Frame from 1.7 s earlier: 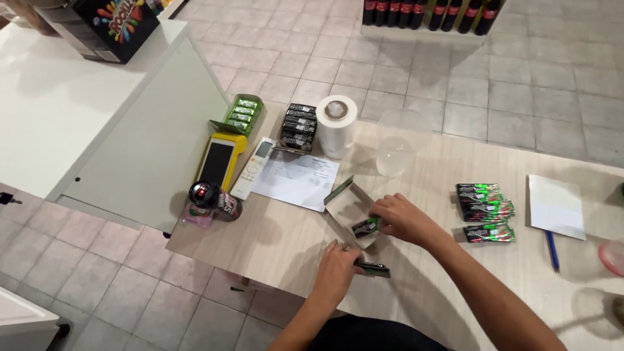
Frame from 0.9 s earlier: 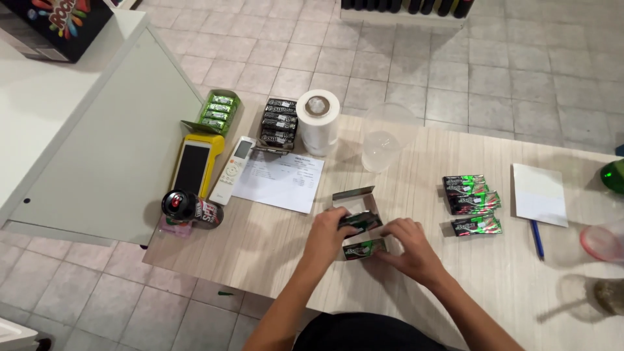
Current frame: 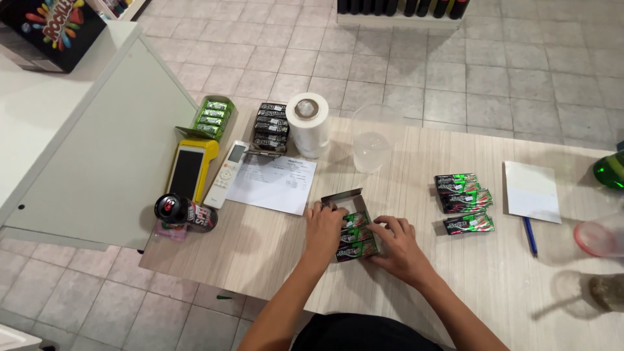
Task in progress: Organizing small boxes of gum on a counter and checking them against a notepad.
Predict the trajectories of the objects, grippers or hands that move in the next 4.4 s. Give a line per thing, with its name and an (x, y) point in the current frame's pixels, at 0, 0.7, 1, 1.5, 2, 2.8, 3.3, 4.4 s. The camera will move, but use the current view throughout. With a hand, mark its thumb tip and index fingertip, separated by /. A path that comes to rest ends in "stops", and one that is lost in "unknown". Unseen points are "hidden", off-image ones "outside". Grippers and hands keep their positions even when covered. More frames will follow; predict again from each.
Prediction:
black gum display box: (351, 227) (351, 223) (353, 224) (350, 225) (352, 224) (380, 214) stops
black and green gum pack: (468, 223) (466, 222) (463, 218) (346, 210) (379, 199) stops
black and green gum pack: hidden hidden hidden (469, 221) (463, 223) (455, 217) (379, 235) (383, 239)
black and green gum pack: hidden hidden hidden hidden hidden hidden (475, 219) (378, 224)
left hand: (348, 222)/(347, 215) (357, 263)/(354, 235) (352, 258)/(354, 236) (354, 256)/(353, 237) (356, 257)/(336, 225) (379, 246)/(365, 214) (375, 245)/(368, 223) (374, 242)/(372, 242)
right hand: (373, 256)/(367, 228) (479, 232)/(464, 215) (467, 228)/(465, 216) (350, 214)/(346, 215) (467, 233)/(458, 215) (456, 230)/(453, 210) (385, 244)/(385, 234) (384, 229)/(382, 228)

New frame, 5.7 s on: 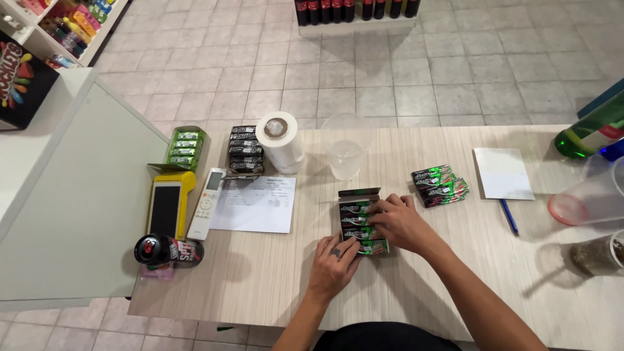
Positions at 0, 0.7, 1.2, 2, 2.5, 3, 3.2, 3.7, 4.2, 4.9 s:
black and green gum pack: (432, 174) (433, 175) (372, 205) (359, 206) stops
black and green gum pack: hidden hidden (448, 188) (438, 189) (437, 198) (364, 245) stops
black and green gum pack: hidden hidden hidden hidden hidden (444, 197) (444, 197) (440, 204) (364, 233) (363, 231)
left hand: (361, 255)/(358, 244) (365, 256)/(358, 227) (364, 256)/(358, 229) (363, 257)/(357, 231) (365, 256)/(353, 230) (361, 255)/(353, 240) (362, 255)/(359, 247) (361, 253)/(359, 248) (359, 252)/(358, 248) (361, 254)/(361, 241)
right hand: (375, 225)/(370, 225) (466, 199)/(441, 184) (382, 215)/(377, 206) (443, 203)/(434, 180) (444, 208)/(441, 193) (372, 255)/(369, 241) (387, 235)/(384, 228) (443, 213)/(445, 201) (369, 238)/(369, 236) (448, 213)/(450, 208)

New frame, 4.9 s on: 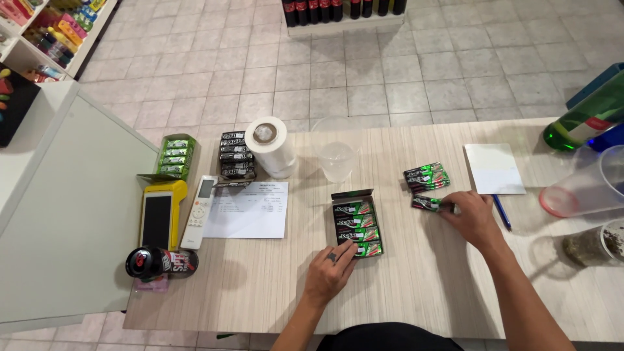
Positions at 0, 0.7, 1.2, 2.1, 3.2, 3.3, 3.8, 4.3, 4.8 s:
black and green gum pack: (432, 205) (356, 222) stops
black and green gum pack: (425, 173) (425, 173) (421, 175) (351, 209) stops
black and green gum pack: hidden (428, 183) (428, 183) (428, 183) (388, 210) (362, 240) (362, 250) stops
black and green gum pack: hidden hidden hidden hidden (428, 182) (428, 182) (428, 182) (424, 195) (387, 222)
left hand: (357, 259)/(355, 246) (356, 259)/(354, 247) (356, 259)/(353, 248) (354, 258)/(349, 247) (361, 263)/(340, 239) (360, 263)/(339, 239) (355, 259)/(348, 249) (355, 257)/(348, 250) (357, 258)/(350, 254)
right hand: (442, 213)/(443, 207) (364, 225)/(361, 221) (437, 188)/(425, 173) (359, 212)/(355, 211) (402, 222)/(399, 207) (375, 247)/(374, 232) (371, 235)/(367, 228) (426, 207)/(423, 193) (388, 232)/(389, 215)

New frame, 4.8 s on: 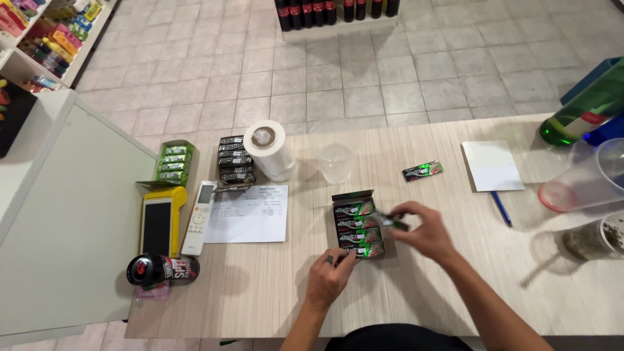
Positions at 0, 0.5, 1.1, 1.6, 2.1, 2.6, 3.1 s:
black gum display box: (358, 226) (358, 226) (357, 225) (357, 231) (359, 229) (351, 226) (309, 249)
black and green gum pack: (388, 221) (360, 235) (359, 237) (359, 237) (359, 237) hidden hidden
black and green gum pack: (422, 171) (422, 171) (420, 182) (355, 225) (356, 223) hidden hidden
left hand: (360, 258)/(352, 254) (358, 258)/(354, 253) (357, 258)/(353, 248) (358, 260)/(343, 240) (363, 261)/(343, 228) (343, 263)/(332, 231) (316, 277)/(285, 206)
right hand: (390, 232)/(390, 214) (366, 234)/(362, 232) (427, 192)/(426, 177) (365, 231)/(360, 219) (369, 226)/(375, 212) (346, 260)/(368, 201) (348, 269)/(313, 215)

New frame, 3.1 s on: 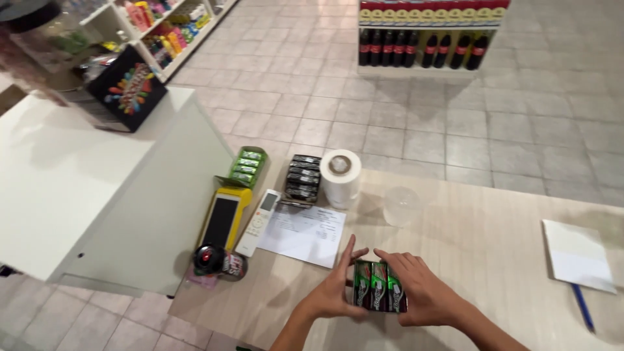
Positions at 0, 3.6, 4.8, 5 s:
black gum display box: (379, 287) (273, 167) stops
black Rocklets box: (119, 90) (296, 223) (366, 293) (366, 293)
stack of black Rocklets packets: hidden (321, 208) (385, 310) (381, 315)
clear bag of colorful gummies: hidden (282, 230) (360, 264) (360, 264)
left hand: (371, 315)/(352, 235) (273, 253)/(270, 253) (371, 326)/(379, 286) (362, 323)/(363, 314)
right hand: (399, 316)/(376, 251) (414, 291)/(411, 263) (440, 325)/(430, 303) (436, 324)/(426, 302)

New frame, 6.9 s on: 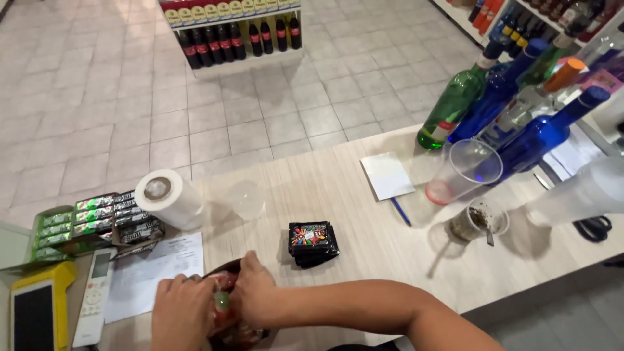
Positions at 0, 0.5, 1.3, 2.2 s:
clear bag of colorful gummies: (223, 297) (202, 296) (341, 176) (380, 142)
clear bag of orange-red gummies: (242, 331) (246, 331) (388, 139) (407, 130)
left hand: (204, 298)/(213, 292) (185, 298)/(184, 288) (336, 157)/(337, 154) (388, 141)/(379, 147)
right hand: (240, 322)/(242, 298) (245, 299)/(240, 300) (397, 132)/(403, 135) (416, 137)/(422, 135)

